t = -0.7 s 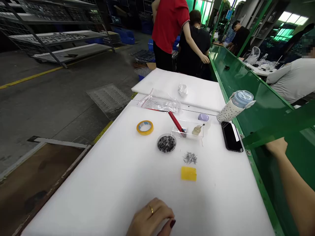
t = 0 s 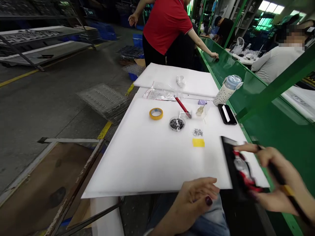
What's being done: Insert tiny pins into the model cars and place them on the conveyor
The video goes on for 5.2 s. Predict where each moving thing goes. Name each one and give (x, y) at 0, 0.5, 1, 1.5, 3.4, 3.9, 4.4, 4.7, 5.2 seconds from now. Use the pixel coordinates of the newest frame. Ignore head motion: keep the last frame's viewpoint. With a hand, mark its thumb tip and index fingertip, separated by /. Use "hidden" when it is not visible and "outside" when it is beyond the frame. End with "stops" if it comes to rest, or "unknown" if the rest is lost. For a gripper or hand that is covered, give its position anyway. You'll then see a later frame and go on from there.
red and white model car on black base: (242, 170) (194, 176) (192, 169) (191, 171) (188, 165) stops
black tweezers with yellow band: (284, 186) (216, 174) (212, 113) (233, 162) (213, 109) (221, 148) (217, 151) (224, 125) (216, 111)
thin glue needle with black knob: (204, 106) (204, 106) (203, 106) (207, 160) (204, 104) (201, 149) (201, 150) (211, 141) (204, 105)
left hand: (210, 198)/(217, 183) (186, 188)/(202, 178) (183, 177)/(202, 170) (181, 179)/(201, 172) (180, 171)/(198, 166) stops
right hand: (235, 186)/(250, 170) (202, 190)/(200, 166) (204, 104)/(204, 107) (218, 144)/(218, 153) (207, 98)/(207, 103) (209, 134)/(211, 141) (203, 138)/(206, 144) (221, 125)/(222, 130) (207, 101)/(207, 105)

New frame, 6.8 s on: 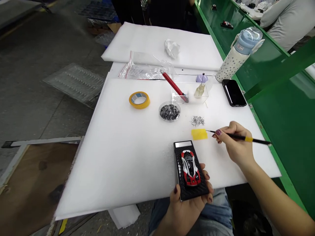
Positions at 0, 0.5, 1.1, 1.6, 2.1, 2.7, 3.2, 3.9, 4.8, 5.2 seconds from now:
black tweezers with yellow band: (240, 138) (240, 185) (237, 186) (232, 155) (236, 163) (223, 129) (222, 129) (232, 140) (228, 140) (233, 139)
left hand: (178, 182)/(202, 165) (172, 178)/(198, 163) (171, 178)/(197, 162) (174, 179)/(197, 163) (175, 183)/(201, 166) (176, 184)/(201, 166) (177, 183)/(201, 165) stops
right hand: (216, 131)/(225, 137) (217, 167)/(226, 179) (216, 168)/(224, 180) (210, 139)/(218, 148) (212, 150)/(220, 158) (205, 139)/(217, 136) (204, 139)/(216, 137) (208, 133)/(221, 140) (204, 133)/(218, 140) (210, 132)/(222, 140)

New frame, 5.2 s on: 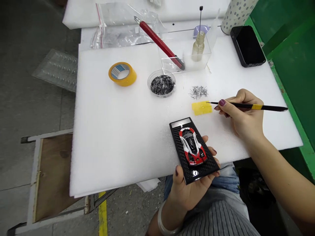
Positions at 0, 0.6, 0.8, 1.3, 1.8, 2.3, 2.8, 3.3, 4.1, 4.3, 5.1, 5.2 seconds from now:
red and white model car on black base: (193, 148) (193, 147) (193, 148) (194, 147) (195, 147) (192, 146) (190, 143) (191, 142) (186, 138) stops
black tweezers with yellow band: (249, 106) (243, 108) (242, 108) (243, 107) (253, 110) (244, 132) (232, 130) (225, 130) (221, 127) stops
left hand: (178, 166)/(205, 139) (177, 164)/(204, 138) (177, 165)/(205, 139) (177, 164)/(205, 138) (178, 164)/(205, 138) (173, 160)/(199, 140) (169, 160)/(190, 143) (164, 159)/(194, 141) (159, 154)/(192, 136) (157, 155)/(194, 137) (154, 158)/(194, 137) (154, 158)/(193, 136)
right hand: (217, 100)/(233, 109) (210, 103)/(227, 112) (209, 104)/(226, 112) (210, 102)/(227, 111) (221, 103)/(237, 112) (218, 128)/(235, 133) (206, 131)/(227, 134) (203, 132)/(222, 134) (197, 128)/(218, 131) stops

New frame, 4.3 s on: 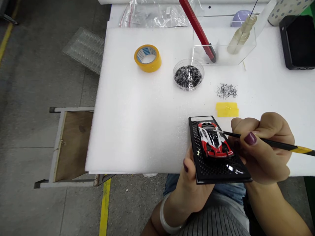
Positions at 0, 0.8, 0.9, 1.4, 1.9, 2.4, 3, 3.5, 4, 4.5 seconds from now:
red and white model car on black base: (216, 144) (215, 144) (215, 144) (215, 144) (215, 144) (215, 144) (215, 144) (215, 144) (219, 151) (213, 165)
black tweezers with yellow band: (273, 143) (272, 144) (272, 144) (272, 144) (273, 145) (272, 145) (273, 145) (272, 145) (303, 147) outside
left hand: (181, 156)/(221, 143) (176, 157)/(221, 143) (175, 158)/(220, 142) (178, 158)/(213, 141) (179, 158)/(216, 142) (178, 158)/(213, 139) (175, 158)/(211, 142) (179, 159)/(216, 143) (212, 185)/(222, 134) (262, 218)/(208, 144)
right hand: (237, 137)/(260, 145) (239, 137)/(259, 144) (239, 138)/(259, 144) (238, 138)/(260, 146) (237, 136)/(261, 148) (236, 138)/(260, 148) (237, 138)/(261, 146) (237, 138)/(260, 146) (269, 136)/(282, 142) (291, 155)/(300, 160)

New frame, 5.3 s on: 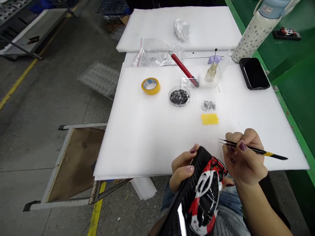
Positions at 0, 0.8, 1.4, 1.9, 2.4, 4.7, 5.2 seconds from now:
red and white model car on black base: (202, 199) (194, 148) (197, 158) (200, 160) (201, 161) (300, 129) (300, 129)
red and white model car on black base: (287, 33) (287, 33) (287, 33) (287, 33) (287, 33) (287, 33) outside
black tweezers with yellow band: (254, 149) (261, 154) (261, 154) (251, 212) (254, 207) hidden (306, 63)
left hand: (216, 178)/(191, 170) (173, 169)/(212, 153) (182, 207)/(229, 180) (188, 178)/(223, 168) (169, 185)/(183, 180) unknown
right hand: (237, 143)/(244, 147) (241, 142)/(245, 149) (239, 143)/(241, 149) (219, 189)/(220, 187) (223, 188)/(225, 189) outside (302, 62)/(309, 62)

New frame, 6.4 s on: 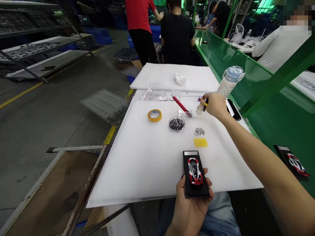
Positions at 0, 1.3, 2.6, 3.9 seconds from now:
red and white model car on black base: (195, 173) (192, 165) (194, 159) (193, 161)
black tweezers with yellow band: (206, 104) (239, 161) (213, 117) (225, 154)
thin glue needle with black knob: (201, 102) (213, 155) (203, 102) (203, 102)
left hand: (188, 170)/(205, 169) (185, 169)/(204, 167) (176, 171)/(202, 169) (181, 167)/(203, 165)
right hand: (201, 98)/(202, 102) (226, 140)/(229, 150) (201, 121)/(207, 122) (208, 146)/(214, 152)

